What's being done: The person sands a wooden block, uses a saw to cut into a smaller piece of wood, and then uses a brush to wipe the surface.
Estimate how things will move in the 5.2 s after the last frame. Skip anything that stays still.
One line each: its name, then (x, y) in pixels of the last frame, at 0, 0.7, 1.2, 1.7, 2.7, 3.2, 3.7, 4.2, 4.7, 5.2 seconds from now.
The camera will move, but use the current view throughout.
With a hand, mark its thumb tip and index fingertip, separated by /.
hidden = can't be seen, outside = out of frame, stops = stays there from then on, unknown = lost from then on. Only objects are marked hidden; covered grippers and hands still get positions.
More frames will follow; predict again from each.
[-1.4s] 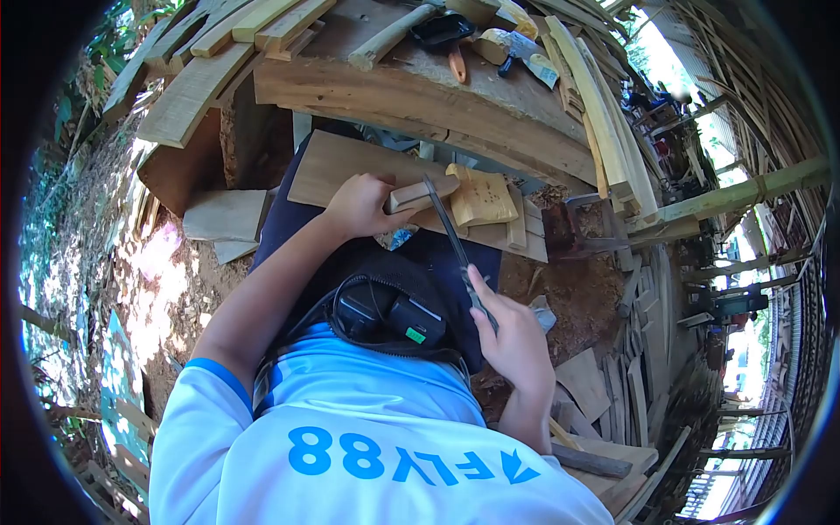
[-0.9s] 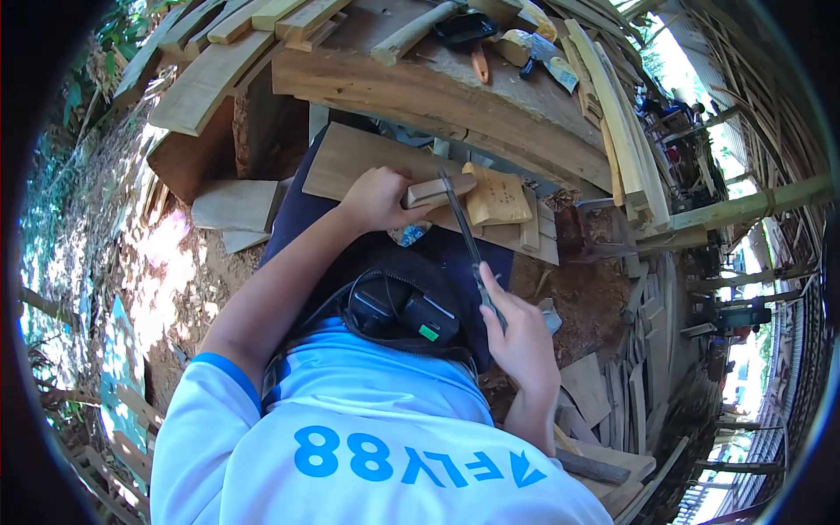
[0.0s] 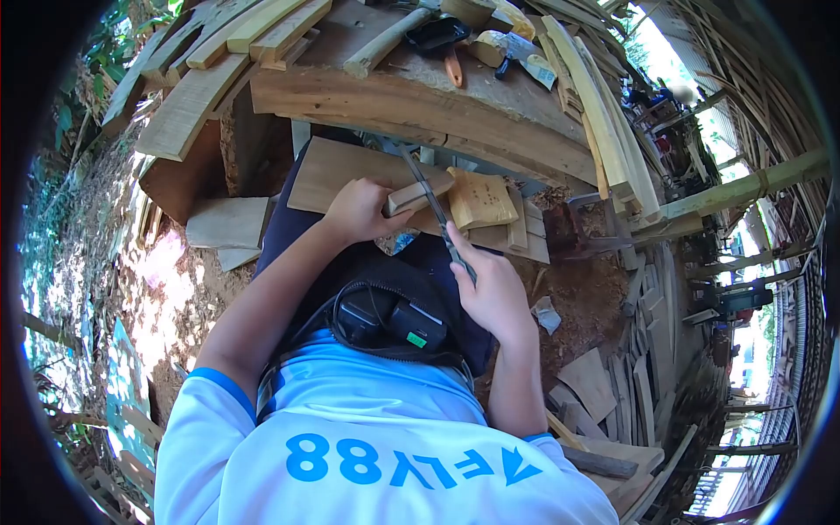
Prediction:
long metal file: (436, 206) (432, 200) (439, 211) (489, 296) (519, 77) (516, 76) (512, 75) (507, 74) hidden hidden
orange-handled paintbrush: (451, 63) (451, 63) (451, 63) (451, 63) (451, 63) (451, 63) (473, 55) (479, 36) (470, 52) (476, 58)
black smartphone: (437, 34) (437, 34) (437, 34) (437, 34) (437, 34) (437, 34) (437, 34) (427, 76) (377, 157) (377, 157)
right hand: (455, 269)/(449, 223) (449, 256)/(445, 212) (459, 270)/(452, 225) (517, 346)/(514, 298) (533, 95)/(530, 82) (484, 56)/(476, 48) (478, 67)/(493, 56) (515, 18)/(516, 18) (480, 53)/(484, 49) (485, 62)/(491, 58)

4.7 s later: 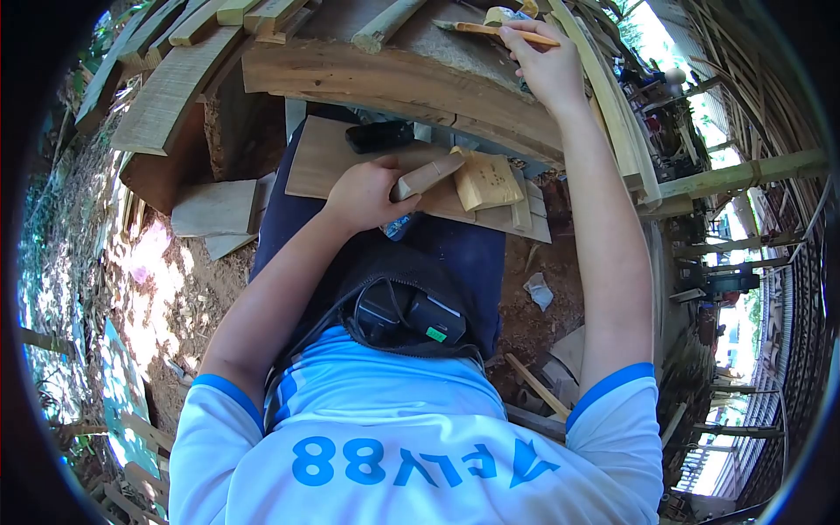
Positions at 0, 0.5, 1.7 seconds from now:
orange-handled paintbrush: (488, 30) (496, 38) (529, 194)
right hand: (500, 32)/(502, 28) (506, 42)/(511, 39) (548, 206)/(531, 202)

